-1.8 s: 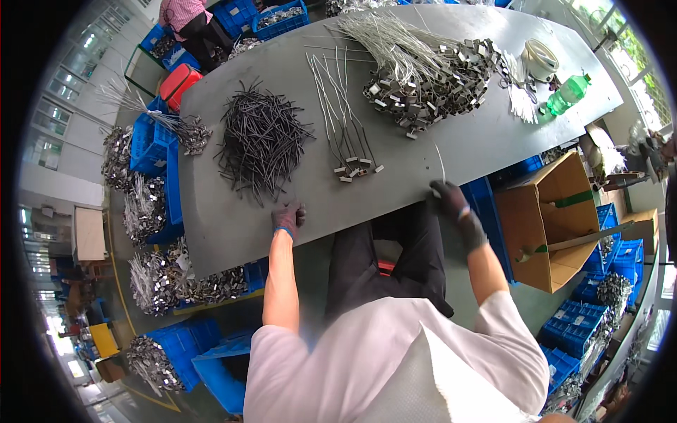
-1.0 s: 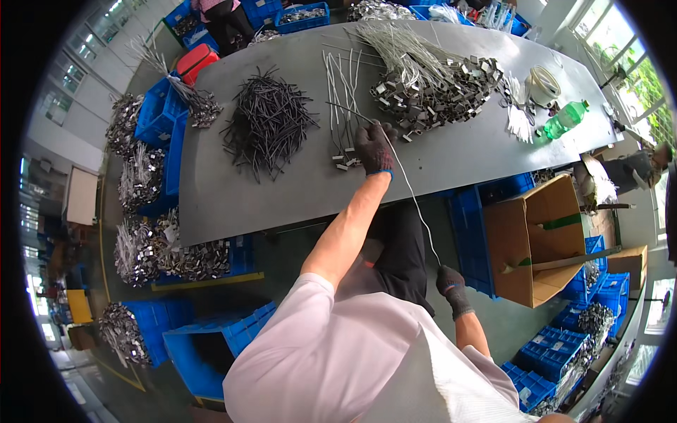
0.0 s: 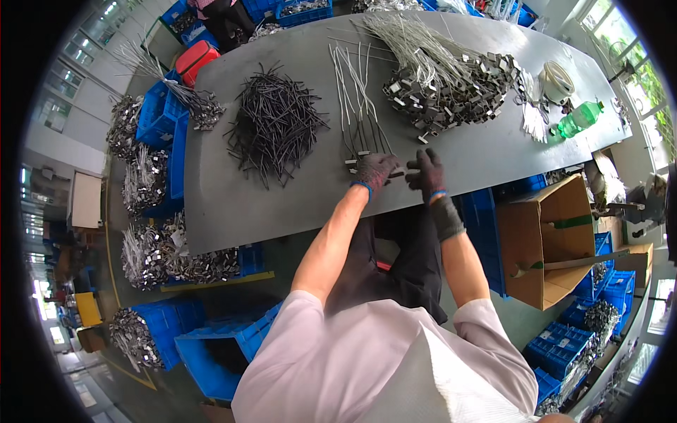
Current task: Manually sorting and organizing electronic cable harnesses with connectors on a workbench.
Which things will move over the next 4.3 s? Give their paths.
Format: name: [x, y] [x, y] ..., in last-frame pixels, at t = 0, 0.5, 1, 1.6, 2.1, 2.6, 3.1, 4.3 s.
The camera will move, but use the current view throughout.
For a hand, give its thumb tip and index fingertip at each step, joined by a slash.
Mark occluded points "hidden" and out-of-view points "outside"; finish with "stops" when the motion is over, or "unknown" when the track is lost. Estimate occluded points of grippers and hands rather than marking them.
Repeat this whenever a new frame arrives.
white cable with metal connector: hidden [445, 138] [461, 211] [458, 233] [426, 187] [432, 202] [396, 102] hidden
black sleeve tube: hidden hidden hidden [333, 142] [373, 137] [392, 121] [423, 163] hidden
left hand: [394, 160]/[396, 167] [295, 171]/[286, 172] [297, 174]/[291, 175] [344, 158]/[340, 158] [389, 148]/[391, 149] [406, 140]/[406, 145] [437, 187]/[434, 195] [338, 172]/[332, 173]
right hand: [419, 154]/[422, 152] [437, 166]/[442, 156] [461, 297]/[461, 294] [460, 313]/[459, 311] [454, 267]/[451, 263] [460, 281]/[459, 278] [432, 191]/[440, 176] [458, 311]/[459, 309]

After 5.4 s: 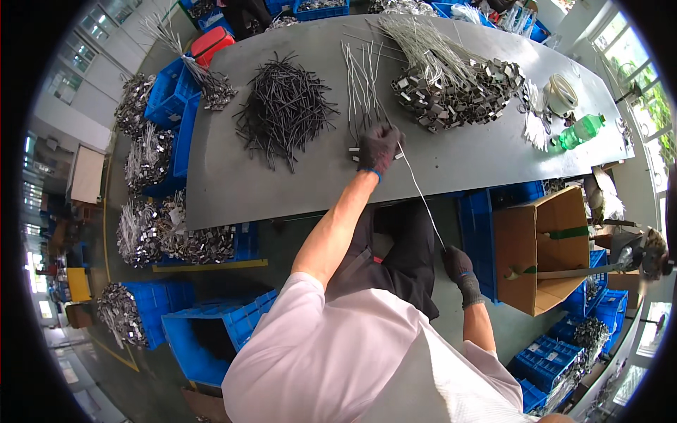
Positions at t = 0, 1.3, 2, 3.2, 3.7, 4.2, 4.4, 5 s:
white cable with metal connector: hidden [431, 140] [435, 138] [432, 191] [419, 202] [400, 79] [394, 81] hidden
black sleeve tube: hidden hidden [296, 164] [387, 135] [382, 114] [414, 146] [408, 135] hidden
left hand: [396, 132]/[397, 136] [297, 162]/[290, 167] [310, 173]/[312, 176] [409, 148]/[409, 151] [389, 125]/[391, 130] [423, 173]/[422, 176] [410, 162]/[404, 167] [300, 159]/[291, 163]
right hand: [445, 251]/[445, 249] [436, 157]/[428, 163] [430, 171]/[438, 167] [449, 279]/[445, 273] [449, 278]/[447, 274] [425, 168]/[427, 167] [407, 168]/[413, 154] [425, 136]/[427, 128]

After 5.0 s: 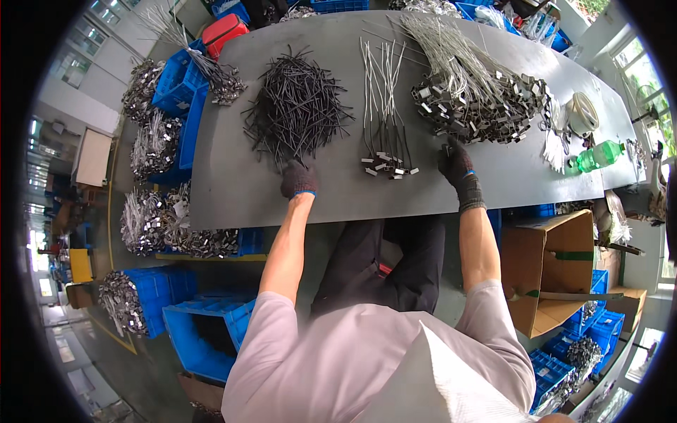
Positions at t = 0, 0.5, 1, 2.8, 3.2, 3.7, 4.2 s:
white cable with metal connector: [446, 137] [475, 209] [428, 187] hidden hidden hidden hidden
black sleeve tube: hidden [316, 161] [387, 128] hidden hidden hidden hidden
white cable with metal connector: hidden hidden hidden [455, 149] [466, 219] [437, 185] [451, 229]
black sleeve tube: hidden hidden hidden hidden [326, 163] [409, 129] [438, 142]
left hand: [308, 167]/[298, 170] [322, 172]/[325, 176] [411, 142]/[412, 144] [305, 164]/[294, 168] [331, 177]/[330, 180] [429, 148]/[431, 151] [442, 161]/[439, 166]
right hand: [440, 151]/[442, 142] [451, 298]/[451, 298] [444, 276]/[446, 278] [455, 160]/[454, 165] [459, 299]/[460, 298] [449, 278]/[449, 274] [454, 288]/[453, 287]

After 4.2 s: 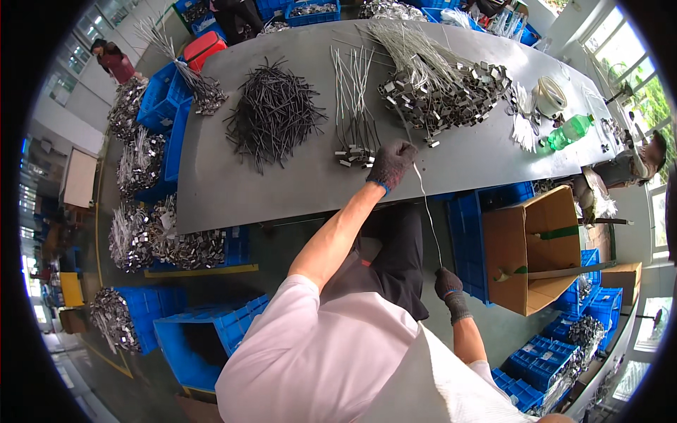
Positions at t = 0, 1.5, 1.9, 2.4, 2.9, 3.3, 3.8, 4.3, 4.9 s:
white cable with metal connector: [428, 211] [365, 101] hidden hidden hidden hidden hidden hidden hidden
black sleeve tube: [405, 127] [377, 145] hidden hidden hidden hidden hidden hidden hidden
white cable with metal connector: hidden hidden [429, 137] [424, 149] [437, 225] [394, 169] [411, 196] [364, 99] hidden
black sleeve tube: hidden hidden hidden hidden [307, 159] [356, 112] [374, 120] [380, 141] hidden
left hand: [410, 143]/[408, 149] [391, 159]/[395, 173] [329, 145]/[327, 150] [285, 160]/[279, 165] [315, 165]/[316, 166] [379, 126]/[379, 125] [392, 140]/[390, 143] [394, 162]/[393, 167] [289, 158]/[282, 161]
right hand: [440, 274]/[439, 273] [412, 168]/[412, 164] [425, 140]/[436, 140] [405, 175]/[409, 175] [442, 303]/[441, 302] [432, 256]/[430, 254] [432, 264]/[433, 262] [397, 165]/[401, 155] [429, 144]/[437, 147]

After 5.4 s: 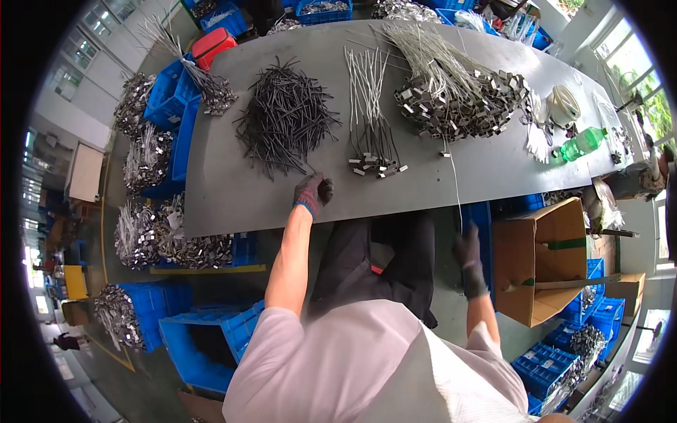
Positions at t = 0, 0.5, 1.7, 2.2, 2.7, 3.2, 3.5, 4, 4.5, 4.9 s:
white cable with metal connector: [456, 178] [416, 191] [422, 181] [389, 96] hidden hidden hidden hidden hidden hidden
black sleeve tube: [308, 165] [391, 145] [415, 160] [408, 169] hidden hidden hidden hidden hidden hidden
white cable with metal connector: hidden hidden hidden hidden [442, 145] [444, 158] [450, 208] [436, 231] [412, 192] [419, 213]
black sleeve tube: hidden hidden hidden hidden hidden hidden hidden [295, 168] [369, 125] [378, 129]
left hand: [320, 172]/[325, 175] [410, 152]/[412, 155] [427, 184]/[423, 191] [421, 196]/[423, 200] [371, 150]/[364, 156] [302, 169]/[293, 173] [307, 171]/[300, 174] [303, 174]/[306, 174] [388, 136]/[387, 135] [388, 139]/[388, 136]
right hand: [458, 231]/[465, 228] [437, 278]/[436, 276] [432, 255]/[432, 253] [432, 190]/[432, 183] [434, 151]/[448, 147] [435, 193]/[434, 189] [452, 294]/[454, 292] [447, 310]/[444, 308] [448, 268]/[445, 266] [451, 284]/[450, 282]

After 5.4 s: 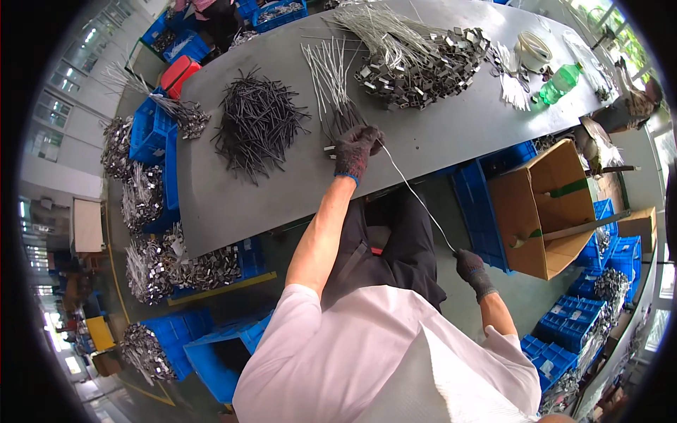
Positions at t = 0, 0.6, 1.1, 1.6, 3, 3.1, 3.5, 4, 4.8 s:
white cable with metal connector: [415, 195] [339, 95] hidden hidden hidden hidden hidden hidden hidden
white cable with metal connector: hidden hidden hidden [421, 108] [390, 152] [386, 126] [341, 85] hidden hidden
black sleeve tube: hidden hidden hidden hidden [363, 115] [390, 133] [361, 119] hidden hidden
left hand: [377, 129]/[378, 132] [371, 139]/[374, 149] [285, 158]/[278, 166] [282, 169]/[274, 174] [380, 136]/[382, 142] [404, 158]/[405, 160] [376, 141]/[377, 148] [286, 156]/[278, 164] [290, 164]/[293, 165]
right hand: [459, 256]/[457, 254] [390, 143]/[404, 129] [415, 113]/[424, 110] [417, 110]/[427, 111] [435, 230]/[435, 225] [426, 197]/[426, 188] [384, 139]/[386, 132] [408, 96]/[414, 98] [439, 149]/[438, 146]

